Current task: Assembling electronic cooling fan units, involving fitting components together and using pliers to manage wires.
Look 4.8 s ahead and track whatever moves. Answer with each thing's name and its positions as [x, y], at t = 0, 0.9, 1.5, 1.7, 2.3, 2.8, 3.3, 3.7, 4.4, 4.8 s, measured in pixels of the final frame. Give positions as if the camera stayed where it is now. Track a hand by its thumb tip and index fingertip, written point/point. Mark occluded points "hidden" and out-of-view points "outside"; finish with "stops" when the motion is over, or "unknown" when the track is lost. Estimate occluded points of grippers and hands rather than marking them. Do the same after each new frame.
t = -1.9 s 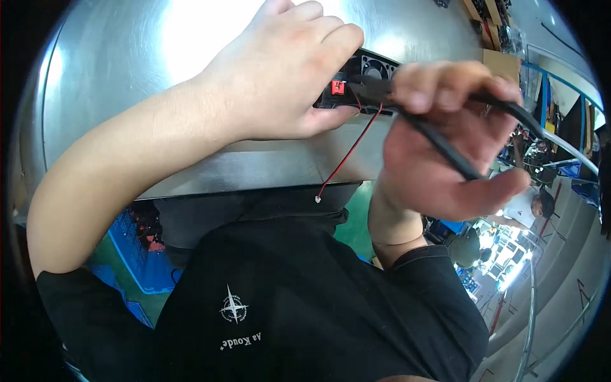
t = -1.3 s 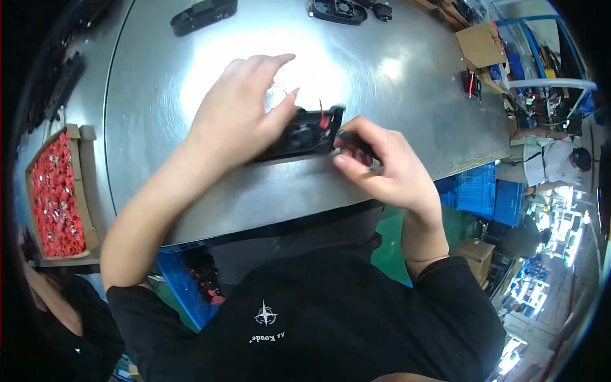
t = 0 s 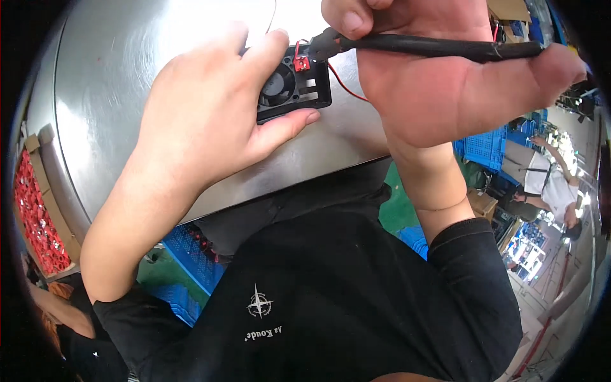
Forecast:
black dual-fan unit with red wires: [271, 86] [334, 56] [399, 45] [398, 32] [370, 13] [377, 26] [389, 25] [391, 26] [423, 31] [381, 25]
black-handled cutting pliers: [411, 45] [442, 34] [478, 37] [479, 20] outside outside [496, 9] [521, 46] [520, 40] [486, 27]
left hand: [291, 113]/[275, 37] [344, 84]/[335, 23] [401, 68]/[403, 13] [395, 54]/outside [372, 34]/outside [372, 51]/[368, 3] [388, 48]/outside [394, 52]/outside [436, 62]/[420, 5] [400, 54]/outside
right hand: [549, 104]/outside [553, 69]/outside [552, 65]/[496, 9] [549, 37]/outside unknown

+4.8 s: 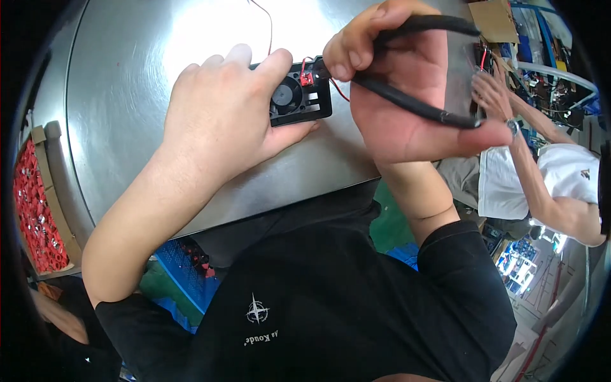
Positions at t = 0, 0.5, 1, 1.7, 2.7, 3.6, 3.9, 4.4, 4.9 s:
black dual-fan unit with red wires: [281, 95] [270, 100] [279, 106] [277, 104] [272, 100] [274, 106] [277, 101] [294, 102] [188, 255]
black-handled cutting pliers: [387, 74] [369, 71] [356, 68] [398, 85] [392, 85] [334, 81] [321, 71] outside outside
left hand: [302, 120]/[275, 65] [278, 122]/[264, 57] [291, 126]/[260, 76] [298, 132]/[281, 74] [280, 126]/[278, 64] [291, 135]/[265, 94] [279, 126]/[250, 85] [292, 136]/[281, 73] [215, 261]/[178, 252]
right hand: [498, 154]/[427, 39] [501, 139]/[329, 23] [488, 83]/[377, 26] [545, 133]/outside [515, 121]/[393, 23] [491, 43]/[248, 12] [472, 22]/[257, 17] outside [364, 6]/outside

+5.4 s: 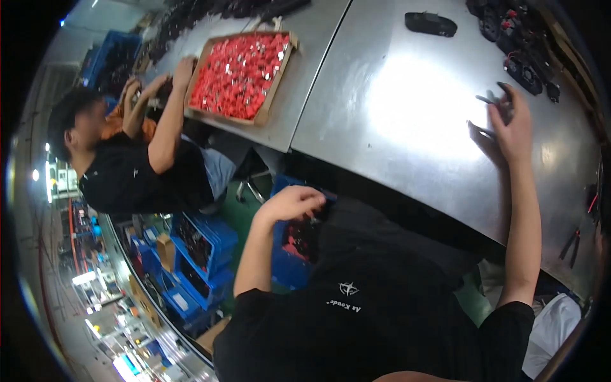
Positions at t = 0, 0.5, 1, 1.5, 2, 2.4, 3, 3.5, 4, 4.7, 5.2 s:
black-handled cutting pliers: [503, 105] [478, 101] [495, 112] stops
black dual-fan unit with red wires: hidden outside [442, 133] [428, 171] [444, 139] [441, 173] [448, 145] [457, 134] [488, 111] [490, 118] [495, 118]
red socket connector with metal pins: hidden hidden hidden hidden hidden hidden [236, 60] [257, 38] [462, 103] [462, 110] [467, 109]
left hand: [318, 203]/[319, 201] [284, 8]/outside [439, 138]/[430, 139] [409, 208]/[416, 196] [436, 165]/[434, 151] [422, 191]/[431, 167] [243, 64]/[237, 56] [262, 43]/[257, 29] [463, 115]/[459, 84] stops
right hand: [489, 106]/[502, 82] [467, 113]/[479, 80] [461, 158]/[480, 120] [432, 193]/[442, 136] [434, 178]/[450, 115] [447, 175]/[466, 130] [449, 164]/[456, 119] [454, 153]/[469, 110] [474, 131]/[504, 92] [483, 133]/[510, 92] [482, 115]/[517, 89]

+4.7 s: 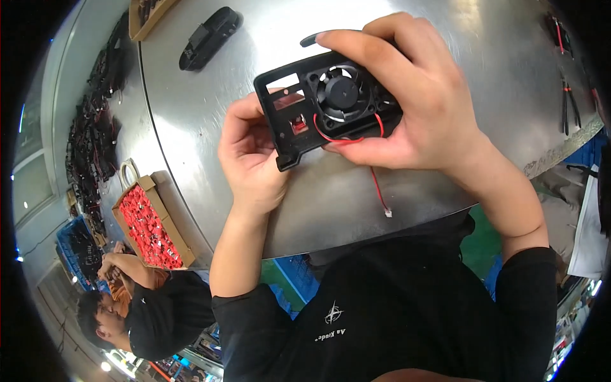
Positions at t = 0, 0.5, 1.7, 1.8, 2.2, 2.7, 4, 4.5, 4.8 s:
black dual-fan unit with red wires: [339, 100] [342, 98] [336, 87] [341, 88] [337, 101] [333, 104] [367, 107] [372, 97] [349, 104]
red socket connector with metal pins: [299, 124] [303, 118] [302, 106] [305, 109] [306, 118] [306, 122] hidden hidden [328, 120]
left hand: [303, 135]/[271, 104] [300, 133]/[274, 103] [277, 107]/[288, 92] [272, 107]/[288, 97] [293, 119]/[296, 109] [286, 116]/[279, 73] [379, 139]/[337, 85] [385, 133]/[337, 78] [363, 134]/[322, 82]
right hand: [346, 129]/[325, 41] [319, 116]/[313, 42] [342, 122]/[332, 51] [346, 117]/[332, 48] [346, 123]/[324, 63] [342, 125]/[323, 70] [381, 126]/[352, 66] [382, 116]/[353, 58] [373, 124]/[349, 64]

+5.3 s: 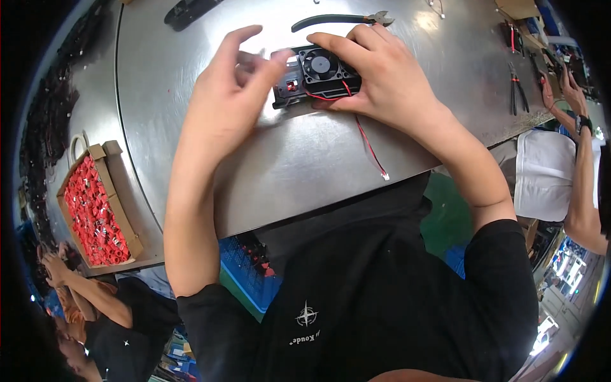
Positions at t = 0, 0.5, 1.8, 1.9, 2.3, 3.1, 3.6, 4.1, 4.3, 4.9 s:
black dual-fan unit with red wires: [325, 74] [322, 78] [354, 70] [348, 69] [343, 66] [334, 62] [340, 71] stops
left hand: [295, 70]/[266, 37] [279, 78]/[277, 50] [365, 106]/[340, 47] [374, 102]/[353, 38] [342, 69]/[333, 36] [346, 94]/[310, 43] [332, 104]/[297, 51] [331, 111]/[293, 54] stops
right hand: [332, 93]/[313, 38] [325, 101]/[304, 41] [87, 151]/[77, 150] [69, 182]/[62, 180] [68, 193]/[67, 192] [76, 65]/[77, 56] [305, 8]/outside [300, 16]/[301, 5] [295, 14]/[298, 4] [305, 10]/[311, 4]

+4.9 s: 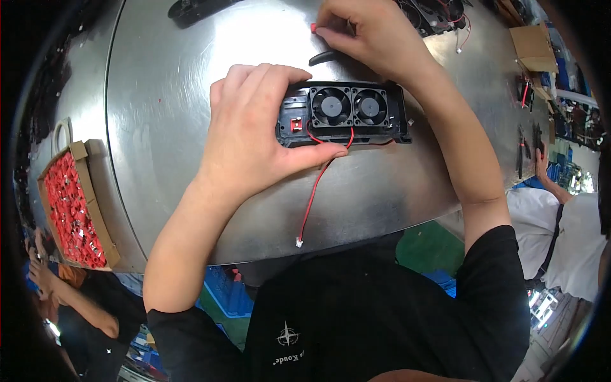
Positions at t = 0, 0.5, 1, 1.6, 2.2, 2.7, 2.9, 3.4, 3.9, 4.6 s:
black-handled cutting pliers: [327, 56] [327, 56] [327, 56] [327, 56] [359, 27] [359, 28] [447, 11] [333, 85] [329, 111] [300, 157]
black dual-fan unit with red wires: [342, 114] [306, 113] [337, 98] [348, 108] [314, 105] [339, 103] [337, 103] [331, 107] [303, 109] [308, 122]
red socket connector with metal pins: [296, 125] [299, 121] [300, 121] [301, 119] [269, 118] [293, 115] [293, 117] [301, 114] [294, 115] hidden
small red plastic piece: [313, 27] [293, 120] [294, 122] hidden hidden hidden hidden hidden hidden hidden
left hand: [330, 150]/[303, 82] [316, 131]/[302, 80] [316, 133]/[303, 78] [328, 142]/[304, 79] [306, 132]/[272, 77] [325, 133]/[292, 76] [330, 132]/[294, 78] [330, 131]/[295, 72] [321, 135]/[298, 79] [335, 141]/[297, 95]
right hand: [321, 32]/[329, 27] [314, 132]/[312, 118] [325, 150]/[311, 128] [409, 68]/[359, 36] [367, 54]/[339, 8] [367, 43]/[327, 1] [420, 2]/outside [399, 15]/outside [343, 7]/outside [293, 37]/[238, 18]

